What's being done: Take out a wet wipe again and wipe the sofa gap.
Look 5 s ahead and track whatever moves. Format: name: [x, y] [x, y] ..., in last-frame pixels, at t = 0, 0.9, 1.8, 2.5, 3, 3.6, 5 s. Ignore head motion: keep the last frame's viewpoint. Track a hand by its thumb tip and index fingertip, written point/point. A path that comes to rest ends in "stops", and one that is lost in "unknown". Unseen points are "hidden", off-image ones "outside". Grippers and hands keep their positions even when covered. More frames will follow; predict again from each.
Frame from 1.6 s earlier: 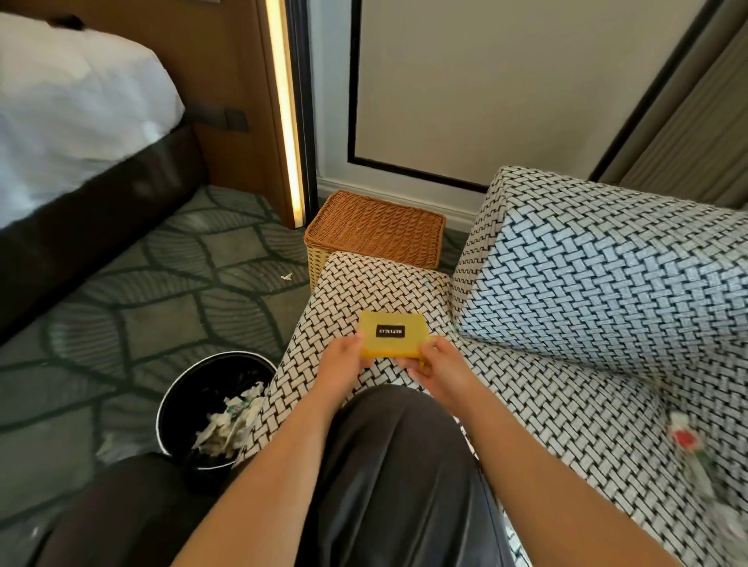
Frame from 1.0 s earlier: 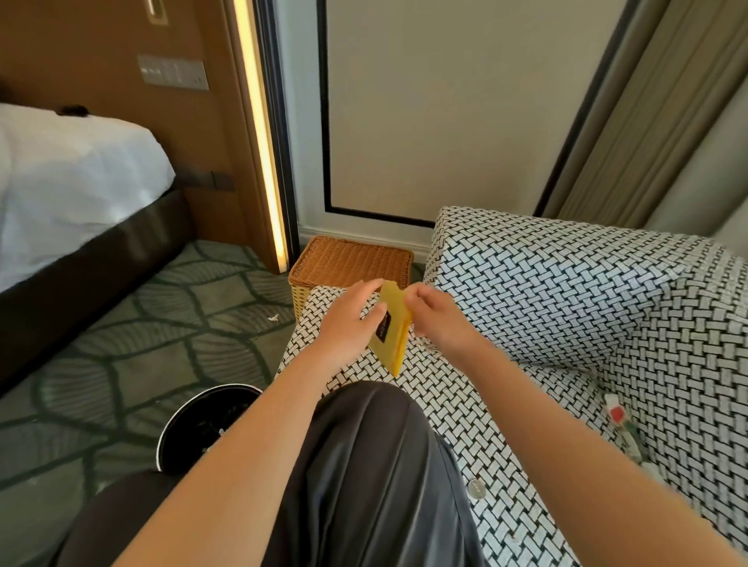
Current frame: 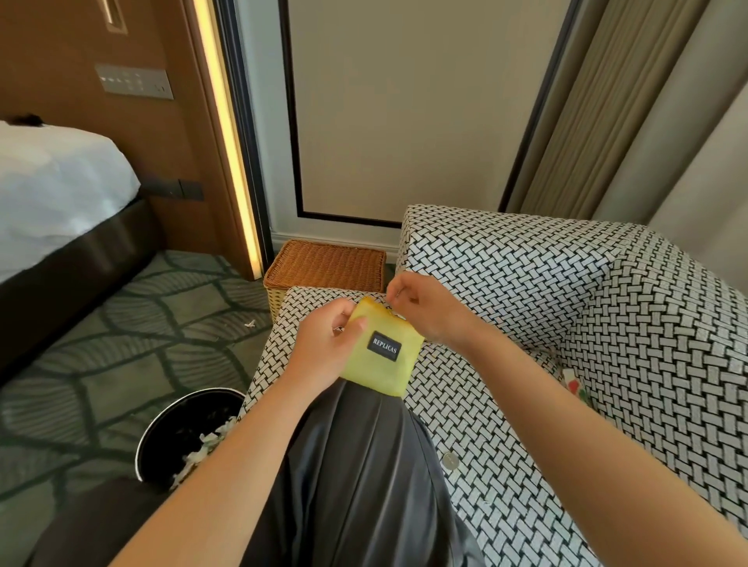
yellow zip pouch with black label: [382, 347] [366, 362] [378, 362] [376, 365] [371, 364] [367, 367] [350, 325]
silver coin: [450, 461] [450, 461] hidden hidden [386, 337] hidden hidden
left hand: [362, 320]/[355, 336] [354, 325]/[352, 326] [363, 331]/[365, 346] [357, 337]/[361, 353] [351, 330]/[360, 339] [365, 335]/[370, 347] [300, 280]/[313, 302]
right hand: [399, 295]/[385, 301] [416, 306]/[406, 308] [441, 460]/[444, 453] [450, 458]/[450, 464] [386, 332]/[376, 335] [389, 310]/[385, 324] [392, 306]/[365, 325]

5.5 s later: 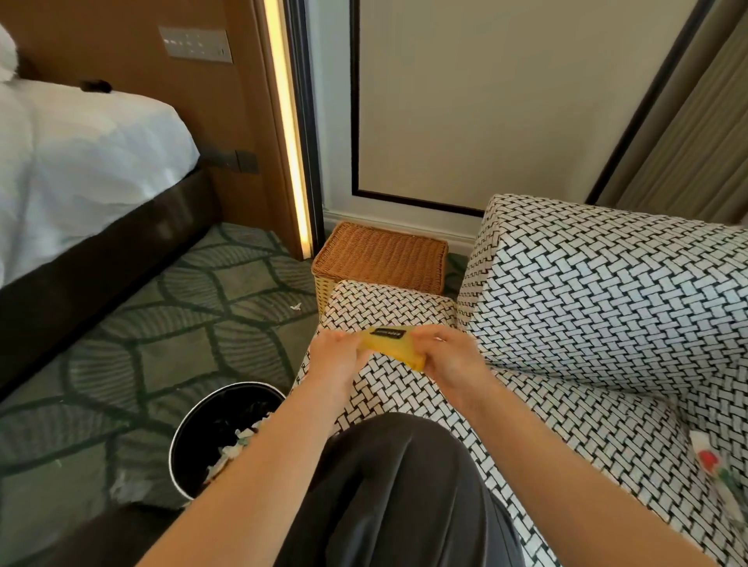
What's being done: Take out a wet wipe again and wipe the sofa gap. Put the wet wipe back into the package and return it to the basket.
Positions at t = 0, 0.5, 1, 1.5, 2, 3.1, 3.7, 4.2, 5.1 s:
yellow zip pouch with black label: [393, 344] [386, 301] [390, 268] stops
left hand: [359, 335]/[360, 334] [358, 292]/[368, 287] [368, 258]/[378, 258] [383, 257]/[383, 271] [386, 319]/[388, 309] outside outside outside outside
right hand: [411, 348]/[402, 337] [404, 301]/[396, 294] [407, 265]/[397, 260] [403, 276]/[402, 271] [407, 321]/[414, 298] outside outside outside outside

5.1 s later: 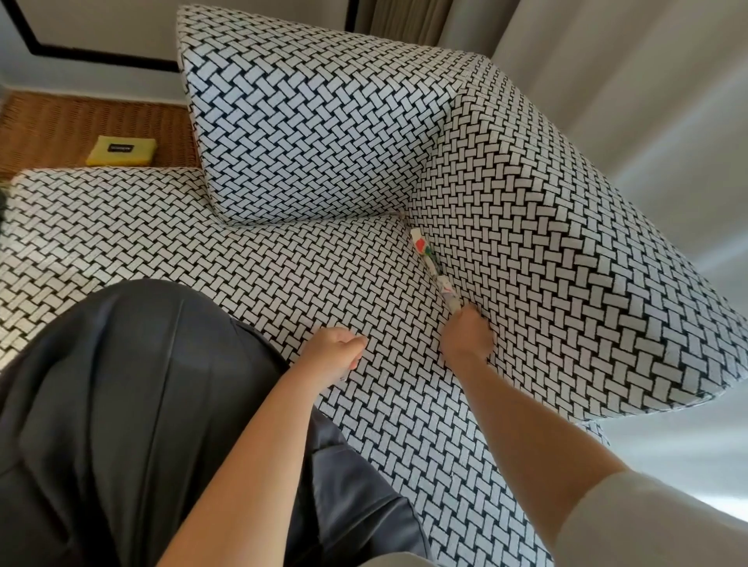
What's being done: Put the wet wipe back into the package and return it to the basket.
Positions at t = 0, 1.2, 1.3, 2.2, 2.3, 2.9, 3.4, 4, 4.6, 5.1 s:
white printed plastic wrapper: [449, 293] [368, 306] [357, 303] [318, 306] [316, 311] [323, 306] [331, 305] [341, 286] [346, 275] [351, 265]
red, green and blue wrapper: [421, 246] [421, 246] [421, 246] [421, 246] [421, 246] [419, 248] [422, 247] [416, 240] [406, 231] [400, 222]
left hand: [364, 335]/[366, 345] [337, 310]/[347, 311] [333, 308]/[342, 313] [325, 289]/[331, 304] [325, 297]/[324, 304] [324, 292]/[328, 300] [330, 289]/[335, 294] [342, 271]/[348, 276] [347, 259]/[356, 265] [353, 249]/[361, 254]
right hand: [457, 314]/[462, 320] [344, 335]/[333, 352] [371, 317]/[361, 327] [325, 311]/[318, 327] [364, 296]/[350, 292] [412, 258]/[426, 271] [430, 264]/[430, 266] [413, 247]/[422, 239] [404, 234]/[416, 234] [395, 218]/[408, 211]

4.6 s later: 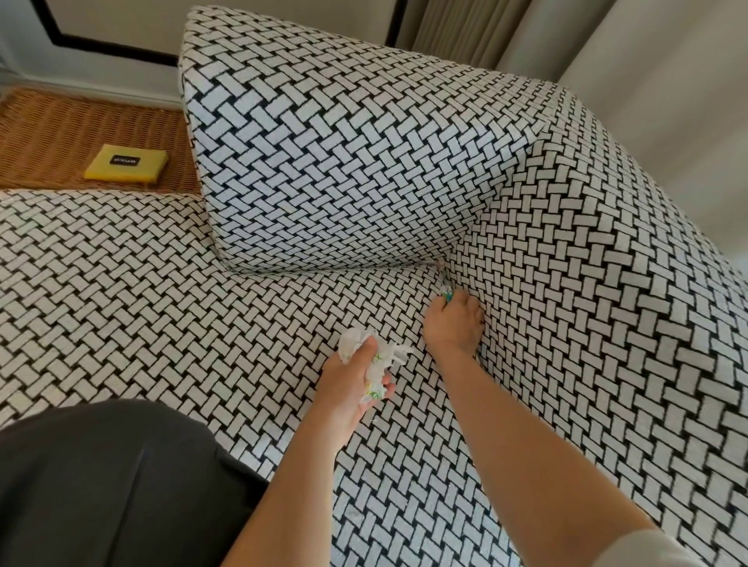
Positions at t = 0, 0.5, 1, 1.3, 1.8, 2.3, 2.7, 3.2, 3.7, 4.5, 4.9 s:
white printed plastic wrapper: [373, 359] [380, 346] [380, 341] [380, 338] [380, 337] [377, 337] [354, 366] [352, 383] [356, 379] [357, 381] [344, 402]
red, green and blue wrapper: [446, 291] [440, 278] [428, 261] [429, 262] [438, 260] [440, 288] [448, 346] [472, 324] [468, 318] [478, 334] [467, 374]
left hand: [376, 338]/[386, 343] [385, 324]/[394, 330] [386, 317]/[396, 321] [384, 315]/[395, 319] [384, 315]/[395, 319] [383, 316]/[394, 318] [356, 345]/[362, 344] [354, 359]/[362, 363] [358, 356]/[368, 362] [362, 360]/[372, 363] [349, 381]/[354, 384]
right hand: [445, 295]/[458, 292] [434, 273]/[450, 263] [414, 260]/[430, 270] [421, 263]/[423, 273] [431, 264]/[428, 264] [428, 280]/[424, 275] [426, 332]/[434, 363] [465, 321]/[465, 318] [460, 319]/[456, 329] [463, 321]/[454, 321] [437, 361]/[436, 356]

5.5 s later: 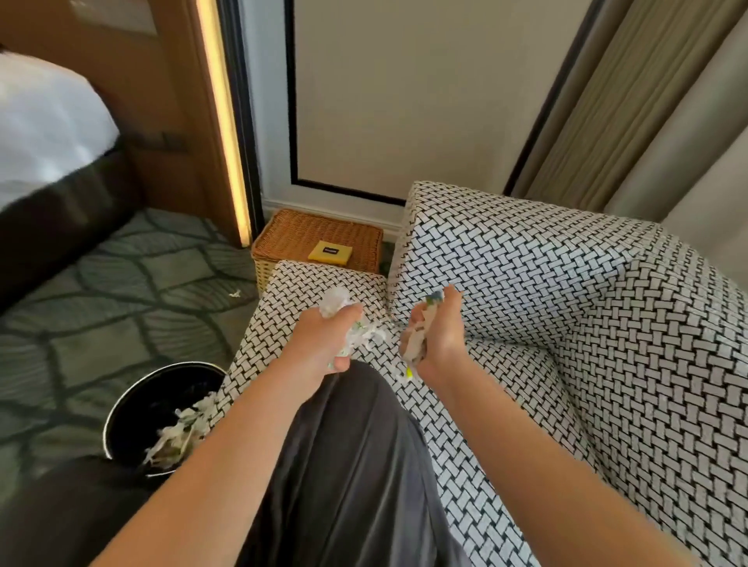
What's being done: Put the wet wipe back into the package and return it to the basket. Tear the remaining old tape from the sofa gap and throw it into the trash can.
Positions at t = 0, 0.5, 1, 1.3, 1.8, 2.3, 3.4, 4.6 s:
white printed plastic wrapper: [349, 324] [163, 355] [146, 370] [160, 391] [166, 408] [160, 424] [160, 424] hidden
red, green and blue wrapper: [423, 321] [223, 355] [183, 377] [184, 373] hidden hidden [205, 426] hidden
left hand: [361, 307]/[358, 319] [162, 331]/[160, 347] [130, 357]/[135, 373] [152, 372]/[148, 391] [139, 385]/[150, 392] [153, 375]/[163, 384] [473, 382]/[473, 390] [551, 560]/[550, 566]
right hand: [442, 289]/[422, 318] [214, 332]/[212, 332] [190, 359]/[175, 355] [194, 365]/[175, 370] [186, 376]/[190, 381] [193, 351]/[191, 356] [513, 415]/[495, 414] outside

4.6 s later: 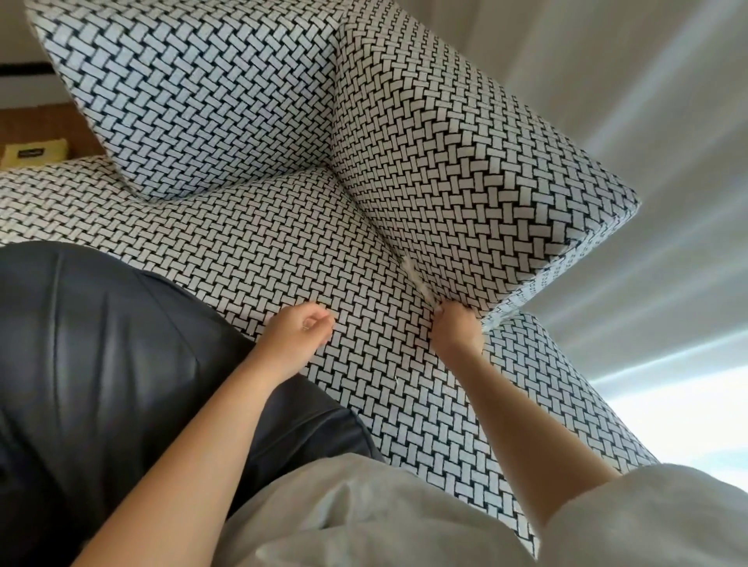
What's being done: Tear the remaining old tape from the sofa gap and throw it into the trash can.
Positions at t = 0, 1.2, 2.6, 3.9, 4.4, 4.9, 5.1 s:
translucent white crumpled strip: [416, 278] [416, 278] [416, 278] [416, 275] [359, 290] [299, 294] [300, 295]
left hand: [333, 315]/[337, 320] [319, 313]/[329, 326] [329, 308]/[331, 333] [326, 308]/[332, 332] [306, 308]/[317, 313] [295, 296]/[307, 297] [299, 300]/[307, 300]
right hand: [443, 318]/[443, 318] [398, 330]/[404, 316] [421, 306]/[428, 312] [417, 284]/[426, 298] [358, 312]/[356, 326] [310, 321]/[301, 314] [366, 295]/[363, 281]

